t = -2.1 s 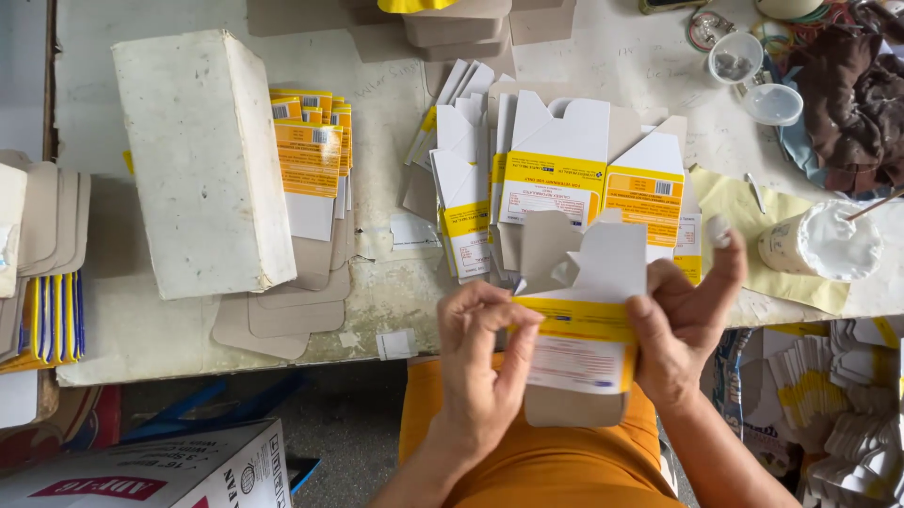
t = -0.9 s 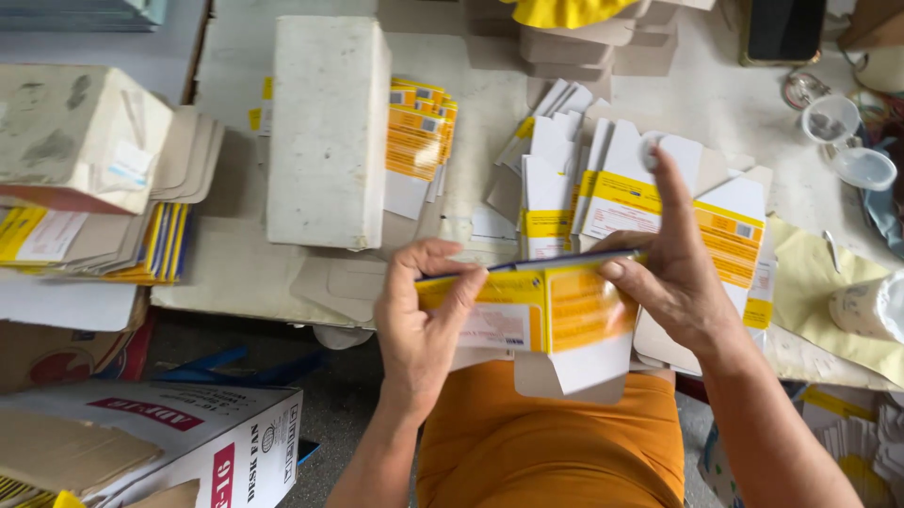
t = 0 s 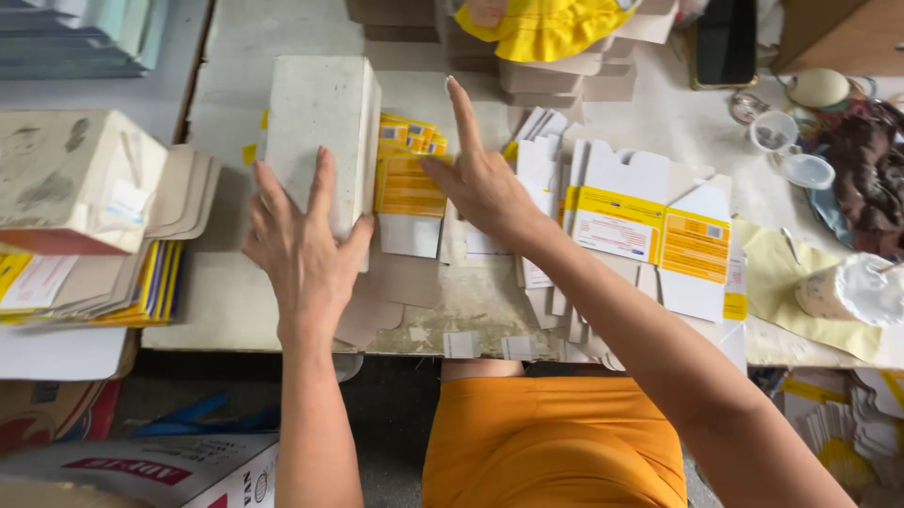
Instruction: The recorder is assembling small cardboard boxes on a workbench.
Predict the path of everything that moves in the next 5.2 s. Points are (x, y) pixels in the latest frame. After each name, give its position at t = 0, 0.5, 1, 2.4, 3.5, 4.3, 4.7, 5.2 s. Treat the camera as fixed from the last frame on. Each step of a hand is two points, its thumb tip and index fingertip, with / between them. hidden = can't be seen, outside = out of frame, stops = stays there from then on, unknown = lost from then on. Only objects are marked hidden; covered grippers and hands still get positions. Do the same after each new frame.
yellow and white carton: (653, 237) (644, 227) (627, 315) (606, 315) (610, 344) (553, 295) (429, 196) (396, 180)
left hand: (368, 220)/(319, 152) (567, 254)/(550, 201) (564, 261)/(570, 292) (615, 330)/(578, 257) (573, 321)/(579, 303) (496, 272)/(465, 240) (344, 211)/(270, 144) (354, 219)/(301, 159)
right hand: (437, 161)/(469, 82) (660, 265)/(755, 178) (705, 356)/(703, 223) (705, 265)/(669, 250) (666, 314)/(707, 273) (596, 251)/(642, 167) (461, 169)/(469, 90) (470, 214)/(480, 122)

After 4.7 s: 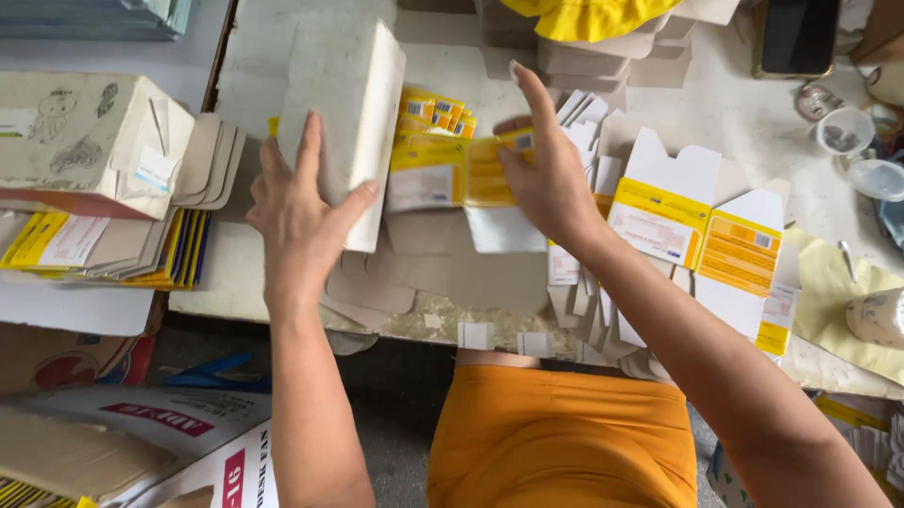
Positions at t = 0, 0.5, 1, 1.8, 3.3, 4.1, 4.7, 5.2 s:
yellow and white carton: (466, 181) (442, 152) stops
yellow and white carton: (694, 238) (694, 238) (695, 249) (686, 317) (654, 333) (652, 368) (647, 365) (597, 298)
left hand: (377, 190)/(307, 115) (386, 199)/(337, 133) (646, 243)/(619, 168) (636, 290)/(621, 201) (620, 333)/(597, 292) (605, 334)/(611, 334) (607, 301)/(600, 302) (554, 283)/(545, 256)
right hand: (503, 154)/(520, 68) (508, 204)/(529, 105) (722, 291)/(875, 211) (728, 309)/(851, 236) (710, 322)/(721, 281) (781, 323)/(850, 302) (709, 274)/(784, 220) (632, 232)/(667, 161)

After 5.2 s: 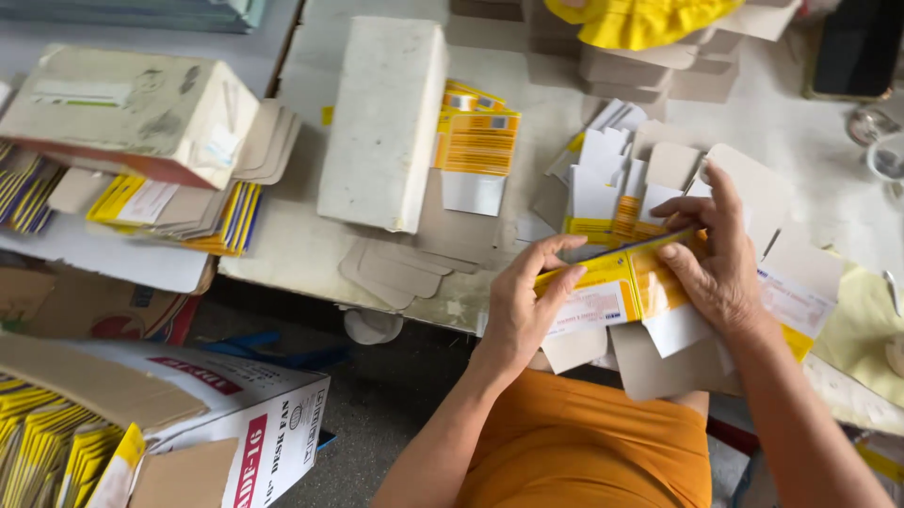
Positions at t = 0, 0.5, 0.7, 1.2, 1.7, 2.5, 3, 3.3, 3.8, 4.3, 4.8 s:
white rectangular block: (381, 124) (381, 124) (381, 124) (381, 124) (381, 124) (394, 116) (405, 110) stops
yellow and white carton: (624, 294) (555, 240) (529, 203) (514, 165) (518, 169) (487, 151) (491, 143) stops
left hand: (583, 274)/(578, 246) (455, 329)/(435, 309) (459, 322)/(437, 298) (443, 310)/(415, 282) (487, 246)/(421, 173) (430, 137)/(361, 38) (451, 129)/(401, 56) (660, 225)/(676, 177) (776, 204)/(806, 178) (869, 148)/(900, 145) (846, 146)/(850, 149)
right hand: (669, 235)/(714, 168) (595, 201)/(629, 123) (577, 171)/(612, 97) (556, 129)/(586, 55) (554, 134)/(585, 60) (525, 118)/(555, 40) (691, 193)/(743, 103) (882, 200)/outside (885, 147)/outside (897, 244)/outside (780, 350)/(844, 329)

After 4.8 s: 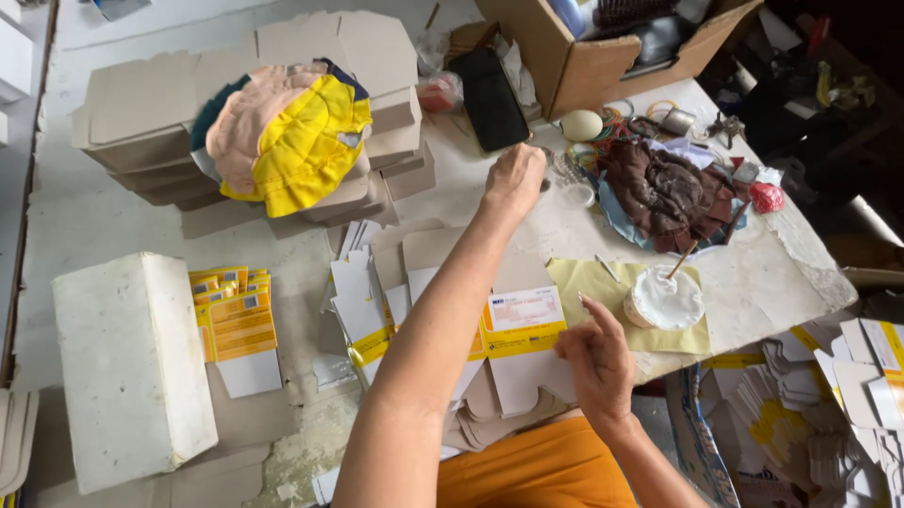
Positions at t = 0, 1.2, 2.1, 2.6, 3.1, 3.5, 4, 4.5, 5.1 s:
stack of flat carton blanks: (487, 327) (444, 309) (518, 331) (524, 339) (530, 345) (533, 348) (517, 321) (430, 279) (430, 279)
yellow and white carton: hidden hidden hidden hidden hidden (450, 282) (460, 295) (471, 310) (440, 323)
left hand: (529, 168)/(533, 168) (383, 340)/(350, 301) (444, 287)/(481, 262) (423, 325)/(353, 282) (399, 289)/(348, 263) (392, 284)/(375, 256) (383, 327)/(410, 299) (397, 361)/(381, 317) (378, 357)/(352, 289)
right hand: (570, 338)/(588, 300) (494, 310)/(509, 240) unknown

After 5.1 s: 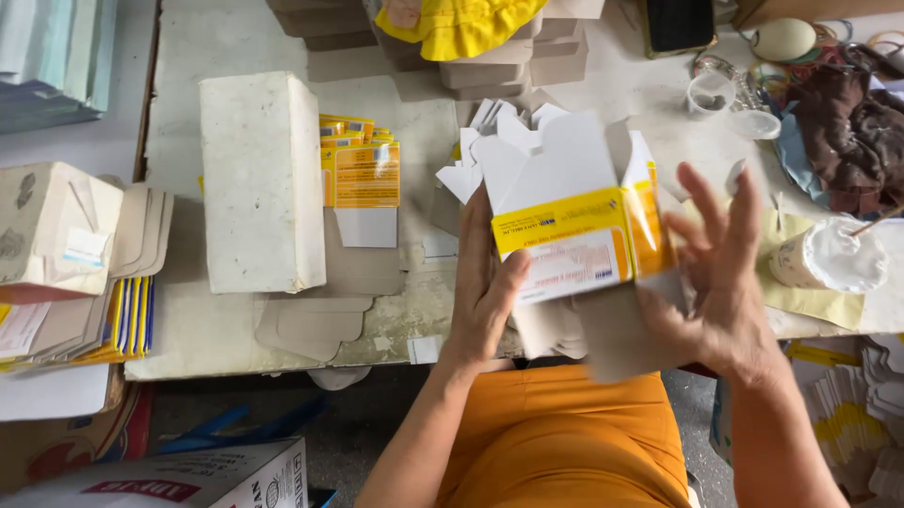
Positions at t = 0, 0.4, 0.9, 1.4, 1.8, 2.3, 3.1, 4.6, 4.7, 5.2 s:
yellow and white carton: (582, 243) (573, 327) (598, 329) (575, 311) (576, 316) (578, 319) (575, 311) (444, 210) (422, 200) (362, 201)
left hand: (527, 259)/(496, 181) (505, 286)/(538, 269) (562, 306)/(525, 223) (538, 303)/(532, 259) (561, 323)/(534, 266) (562, 325)/(535, 271) (550, 307)/(546, 288) (331, 236)/(229, 188) (320, 233)/(223, 184) (323, 237)/(244, 180)
right hand: (640, 288)/(755, 166) (629, 323)/(672, 224) (666, 306)/(748, 221) (870, 285)/(834, 262) (682, 262)/(649, 249) (650, 277)/(632, 262) (605, 279)/(675, 221) (466, 162)/(468, 71) (439, 150)/(428, 61) (378, 175)/(371, 95)

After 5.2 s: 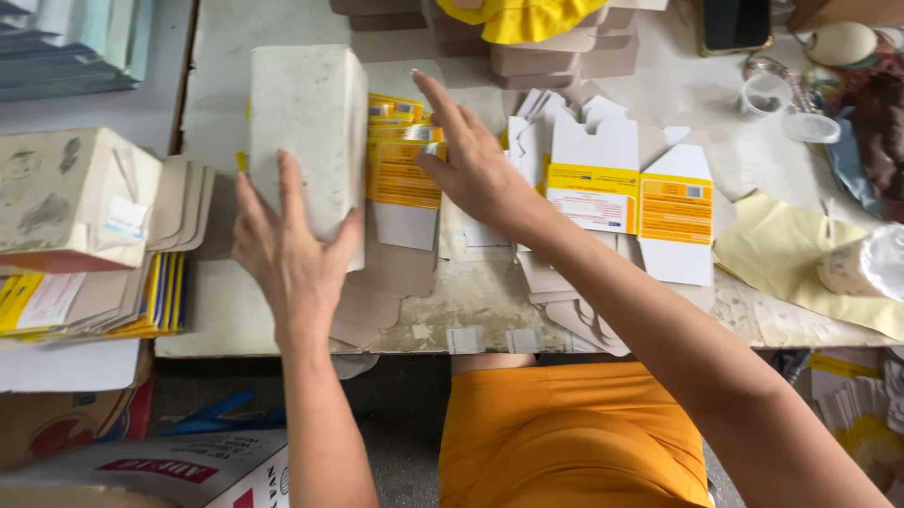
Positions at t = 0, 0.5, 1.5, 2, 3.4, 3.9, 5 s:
yellow and white carton: (631, 206) (637, 212) (628, 306) (615, 325) (627, 329) (624, 332) (550, 241)
left hand: (362, 221)/(287, 155) (564, 223)/(535, 162) (611, 289)/(583, 193) (568, 289)/(581, 240) (588, 312)/(575, 284) (603, 319)/(604, 295) (446, 237)/(370, 177)
right hand: (428, 160)/(433, 73) (658, 256)/(754, 152) (693, 290)/(779, 201) outside (650, 300)/(623, 271) (669, 305)/(697, 262) (592, 207)/(643, 119)

